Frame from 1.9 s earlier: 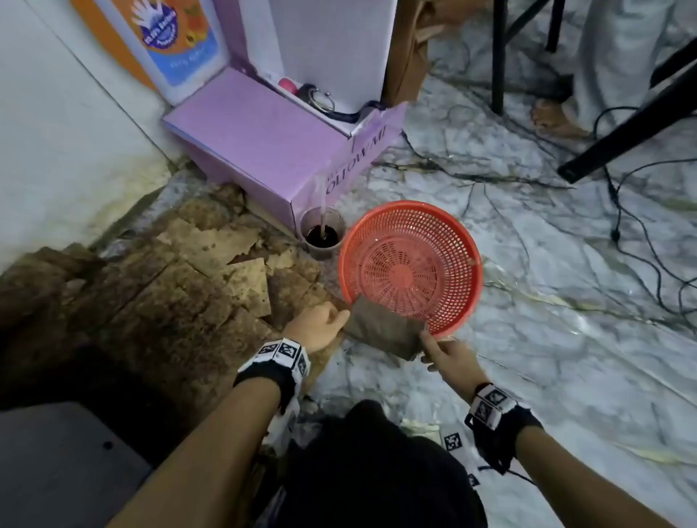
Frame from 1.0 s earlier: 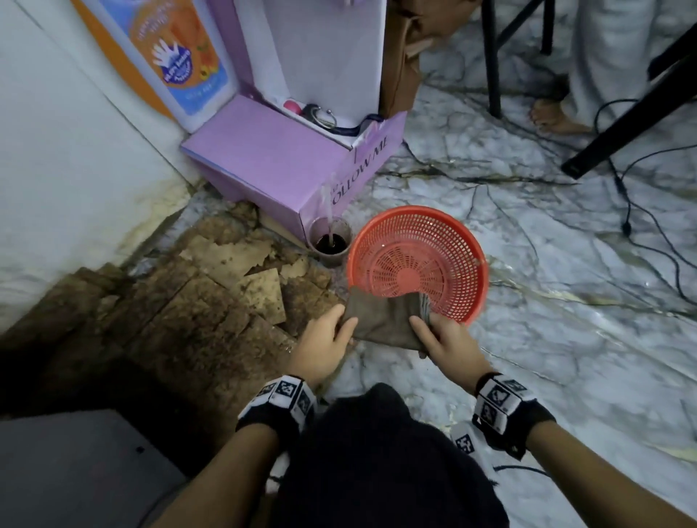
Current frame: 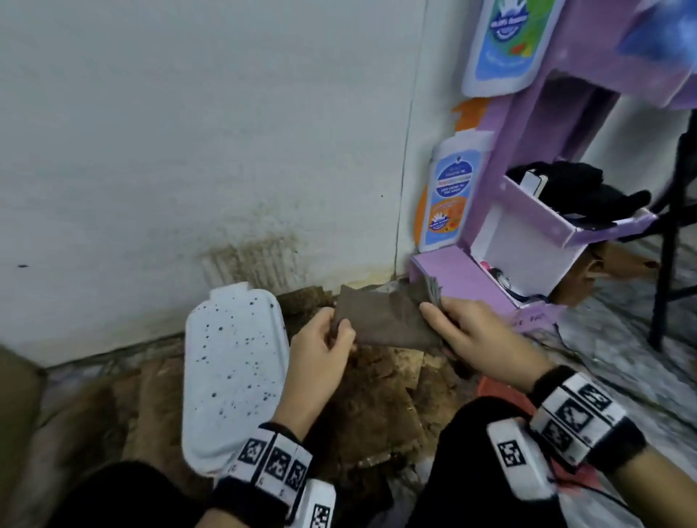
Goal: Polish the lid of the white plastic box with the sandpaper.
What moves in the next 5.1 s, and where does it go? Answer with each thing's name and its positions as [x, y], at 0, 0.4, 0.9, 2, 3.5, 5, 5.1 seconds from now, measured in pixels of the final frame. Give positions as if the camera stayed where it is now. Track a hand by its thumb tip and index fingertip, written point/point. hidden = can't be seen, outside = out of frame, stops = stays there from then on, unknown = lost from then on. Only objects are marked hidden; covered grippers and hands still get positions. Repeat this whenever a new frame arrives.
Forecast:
folded brown-grey sandpaper: [387, 316] [283, 348] [239, 384] [251, 378] [253, 363] [258, 372] [255, 352]
left hand: [348, 319]/[351, 336] [238, 360]/[238, 380] [202, 382]/[212, 387] [226, 438]/[175, 390] [237, 446]/[180, 392] stops
right hand: [423, 307]/[449, 333] [318, 336]/[343, 360] [271, 382]/[287, 407] [237, 395]/[244, 356] [240, 377]/[246, 339] [246, 390]/[250, 345] [246, 367]/[248, 327]

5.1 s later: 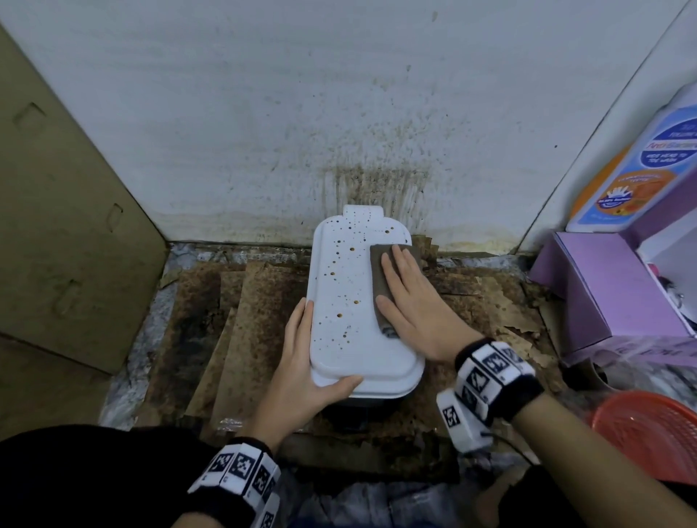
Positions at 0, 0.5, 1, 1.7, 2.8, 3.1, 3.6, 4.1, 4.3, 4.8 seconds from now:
folded brown-grey sandpaper: [391, 285] [392, 252] [391, 266] [399, 327] [392, 256] [395, 299] [387, 247] [397, 319] [393, 291] [395, 328]
right hand: [380, 298]/[387, 257] [379, 265]/[386, 232] [379, 275]/[388, 243] [385, 349]/[393, 305] [378, 266]/[404, 228] [386, 315]/[411, 266] [380, 257]/[403, 220] [385, 337]/[415, 285] [380, 301]/[409, 258] [380, 344]/[415, 295]

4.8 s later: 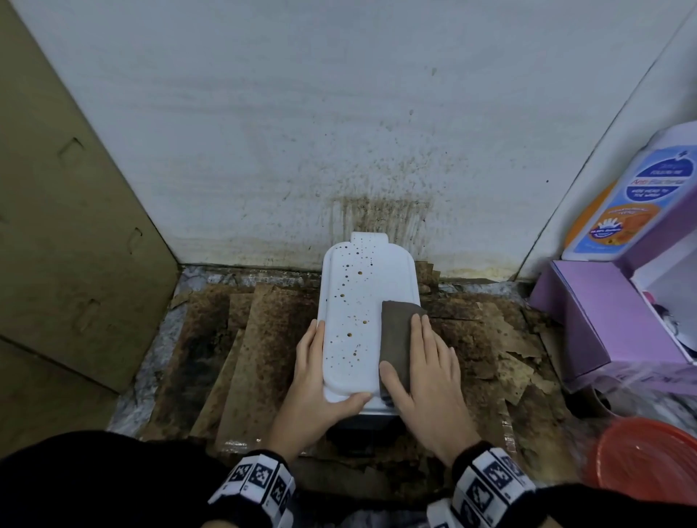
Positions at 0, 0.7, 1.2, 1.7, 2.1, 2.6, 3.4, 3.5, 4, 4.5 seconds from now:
folded brown-grey sandpaper: [401, 346] [402, 344] [396, 345] [355, 335] [346, 341] [350, 340] [350, 345] [348, 335] [349, 348] [349, 331]
left hand: [370, 392]/[323, 319] [369, 393]/[321, 321] [370, 394]/[314, 319] [364, 407]/[318, 321] [362, 419]/[308, 325] [376, 336]/[362, 297] [364, 341]/[347, 298] [363, 330]/[346, 291] [362, 347]/[345, 303] [359, 327]/[346, 288]
right hand: [387, 361]/[419, 316] [385, 359]/[417, 313] [378, 358]/[395, 308] [327, 349]/[349, 304] [323, 340]/[342, 295] [389, 342]/[400, 307] [392, 346]/[398, 311] stops

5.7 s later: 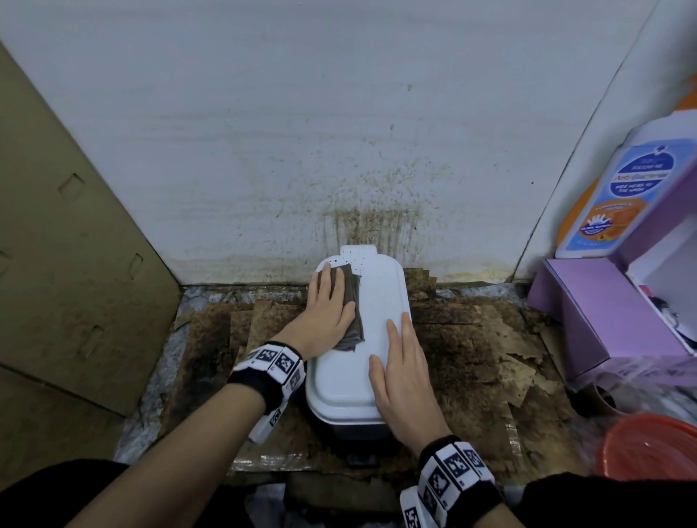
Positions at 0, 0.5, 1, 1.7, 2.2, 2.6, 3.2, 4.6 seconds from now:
folded brown-grey sandpaper: [341, 306] [340, 303] [340, 300] [338, 322] [355, 273] [356, 269] [360, 284] [342, 351]

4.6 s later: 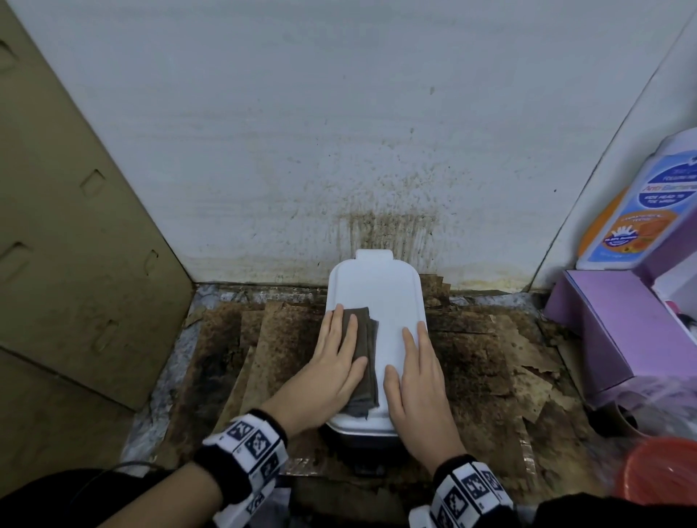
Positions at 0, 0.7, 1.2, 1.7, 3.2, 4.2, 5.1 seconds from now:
folded brown-grey sandpaper: [355, 358] [354, 320] [378, 365] [407, 368] [368, 317] [344, 307] [332, 295]
white plastic box with lid: [375, 349] [375, 349] [375, 349] [375, 349] [335, 343] [320, 343] [307, 342]
left hand: [364, 352]/[352, 314] [361, 322]/[350, 288] [397, 380]/[379, 341] [393, 351]/[398, 323] [326, 340]/[325, 333] [322, 335]/[316, 308] [306, 332]/[302, 302]
right hand: [391, 368]/[404, 330] [393, 368]/[406, 329] [419, 350]/[417, 323] [423, 351]/[416, 327] [353, 324]/[379, 286] [331, 314]/[354, 277] [326, 297]/[344, 267]

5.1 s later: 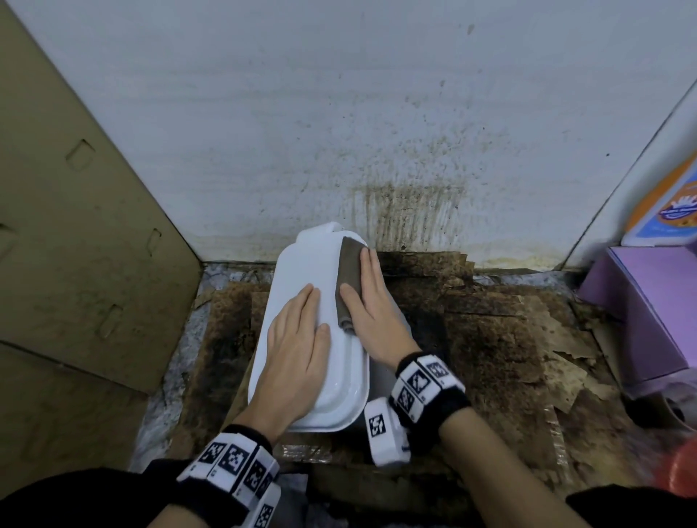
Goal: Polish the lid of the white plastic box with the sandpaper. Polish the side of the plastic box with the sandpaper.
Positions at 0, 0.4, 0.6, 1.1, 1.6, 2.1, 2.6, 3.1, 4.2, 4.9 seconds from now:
folded brown-grey sandpaper: [351, 281] [355, 331] [356, 362] [363, 367] [354, 289] [350, 370] [350, 318] [347, 361] [368, 372] [366, 372]
white plastic box with lid: [323, 333] [329, 333] [332, 333] [332, 336] [321, 336] [327, 337] [327, 338] [338, 341] [332, 337] [332, 336]
left hand: [323, 325]/[317, 289] [327, 326]/[321, 289] [328, 326]/[322, 289] [338, 327]/[328, 289] [324, 327]/[313, 289] [322, 328]/[312, 290] [321, 328]/[307, 285] [312, 326]/[315, 293] [302, 335]/[285, 294] [310, 334]/[292, 293]
right hand: [344, 284]/[364, 248] [345, 343]/[355, 298] [346, 372]/[376, 323] [358, 374]/[383, 329] [346, 296]/[366, 264] [342, 375]/[366, 331] [344, 316]/[366, 284] [351, 362]/[362, 327] [368, 375]/[377, 345] [368, 379]/[375, 347]

